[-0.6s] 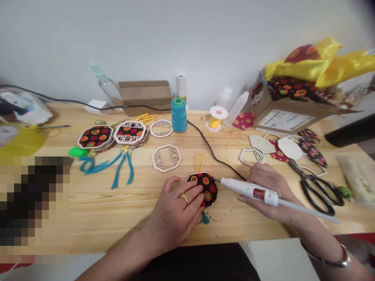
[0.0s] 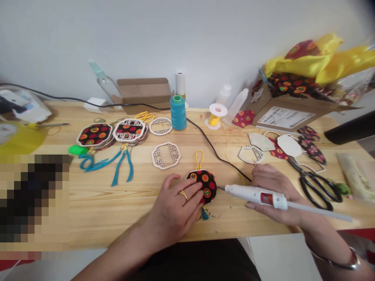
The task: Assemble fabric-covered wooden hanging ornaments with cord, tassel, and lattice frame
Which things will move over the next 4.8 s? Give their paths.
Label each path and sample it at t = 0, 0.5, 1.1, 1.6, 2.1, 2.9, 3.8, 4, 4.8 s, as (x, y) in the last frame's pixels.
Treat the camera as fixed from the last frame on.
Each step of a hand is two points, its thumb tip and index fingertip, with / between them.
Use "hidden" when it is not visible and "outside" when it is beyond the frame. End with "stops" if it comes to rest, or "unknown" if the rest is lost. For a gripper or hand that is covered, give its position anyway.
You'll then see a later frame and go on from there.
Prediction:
white hot glue gun: (256, 196) (255, 201) (250, 180) (225, 186) (220, 180) (225, 178) (219, 183) (221, 179) (222, 200)
left hand: (202, 202)/(207, 194) (202, 202)/(207, 195) (194, 218)/(201, 211) (195, 214)/(200, 206) (195, 214)/(200, 207) (194, 215)/(199, 208) (193, 217)/(200, 209) (192, 216)/(199, 208) (194, 230)/(195, 225)
right hand: (246, 204)/(260, 201) (245, 209)/(258, 204) (236, 189)/(241, 179) (215, 194)/(230, 188) (211, 188)/(228, 183) (214, 188)/(232, 182) (208, 193)/(227, 186) (210, 191)/(230, 183) (213, 220)/(229, 199)

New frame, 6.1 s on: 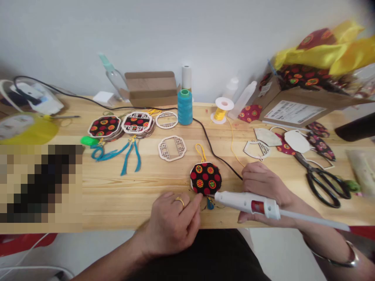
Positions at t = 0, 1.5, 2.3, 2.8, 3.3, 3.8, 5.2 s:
white hot glue gun: (247, 204) (243, 202) (257, 200) (264, 195) (259, 184) (251, 186) (264, 135)
octagonal wooden lattice frame: (172, 148) (172, 148) (172, 148) (172, 148) (172, 148) (171, 148) (196, 176)
left hand: (196, 208)/(202, 196) (195, 207)/(201, 197) (195, 207)/(202, 196) (195, 207)/(203, 195) (195, 206)/(203, 196) (172, 162)/(171, 149) (196, 189)/(182, 153)
right hand: (237, 221)/(251, 203) (233, 220)/(252, 205) (245, 213)/(262, 204) (252, 206)/(264, 197) (258, 186)/(257, 181) (270, 183)/(251, 176) (274, 140)/(273, 141)

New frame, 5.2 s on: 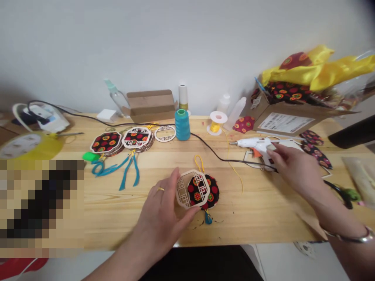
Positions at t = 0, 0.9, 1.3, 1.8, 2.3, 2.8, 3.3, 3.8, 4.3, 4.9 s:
octagonal wooden lattice frame: (193, 190) (208, 198) (206, 200) (207, 194) (206, 189) stops
left hand: (194, 203)/(179, 167) (201, 210)/(195, 182) (194, 196)/(197, 195) (197, 200)/(197, 178) (201, 202)/(196, 175) (198, 201)/(194, 177) stops
right hand: (268, 151)/(268, 152) (223, 194)/(216, 195) (221, 201)/(214, 182) (218, 207)/(213, 176) (218, 199)/(213, 171) (216, 199)/(210, 174) stops

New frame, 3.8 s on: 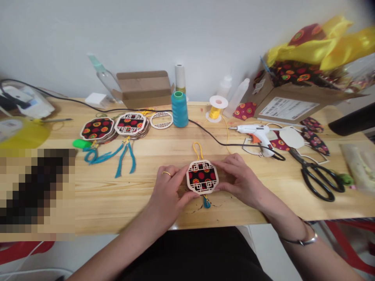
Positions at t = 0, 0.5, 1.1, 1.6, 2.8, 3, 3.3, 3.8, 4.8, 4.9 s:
left hand: (196, 188)/(191, 165) (196, 189)/(191, 166) (196, 189)/(194, 165) (196, 188)/(195, 166) (200, 190)/(197, 154) (200, 191)/(198, 154) (201, 191)/(199, 155) (201, 189)/(197, 153) (201, 194)/(196, 154) (201, 196)/(195, 154)
right hand: (213, 186)/(208, 161) (213, 186)/(208, 161) (213, 185)/(207, 162) (213, 185)/(206, 162) (215, 194)/(221, 157) (214, 194)/(220, 157) (213, 193)/(224, 155) (216, 188)/(223, 170) (213, 197)/(217, 153) (212, 196)/(215, 152)

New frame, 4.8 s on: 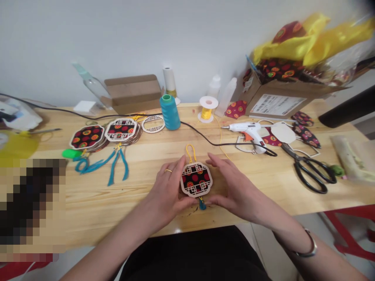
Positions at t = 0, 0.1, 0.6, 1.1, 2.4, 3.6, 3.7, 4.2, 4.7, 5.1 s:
left hand: (196, 197)/(189, 156) (195, 198)/(187, 156) (192, 195)/(185, 162) (190, 193)/(186, 162) (193, 193)/(188, 167) (194, 191)/(190, 167) (194, 191)/(189, 167) (193, 190)/(186, 160) (195, 192)/(190, 161) (195, 193)/(190, 162)
right hand: (207, 199)/(208, 154) (206, 198)/(205, 153) (206, 192)/(203, 155) (206, 190)/(203, 156) (204, 190)/(197, 165) (204, 192)/(197, 166) (204, 192)/(197, 166) (206, 187)/(199, 161) (204, 190)/(196, 166) (203, 190)/(195, 164)

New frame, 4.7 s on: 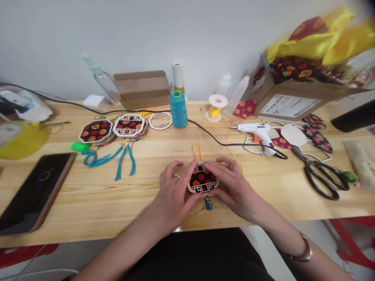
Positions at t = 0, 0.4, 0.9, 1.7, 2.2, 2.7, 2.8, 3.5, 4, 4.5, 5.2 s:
left hand: (201, 191)/(198, 160) (201, 191)/(198, 161) (203, 192)/(198, 161) (199, 194)/(195, 160) (198, 194)/(192, 160) (199, 193)/(196, 160) (199, 192)/(195, 159) (199, 190)/(194, 158) (198, 189)/(191, 155) (198, 190)/(192, 156) (193, 183)/(193, 153)
right hand: (211, 190)/(204, 164) (210, 190)/(204, 163) (209, 190)/(204, 162) (220, 195)/(216, 185) (215, 189)/(212, 166) (215, 212)/(216, 205) (213, 212)/(215, 207) (213, 207)/(211, 200) (220, 201)/(213, 199) (226, 230)/(208, 231) (212, 187)/(208, 162)

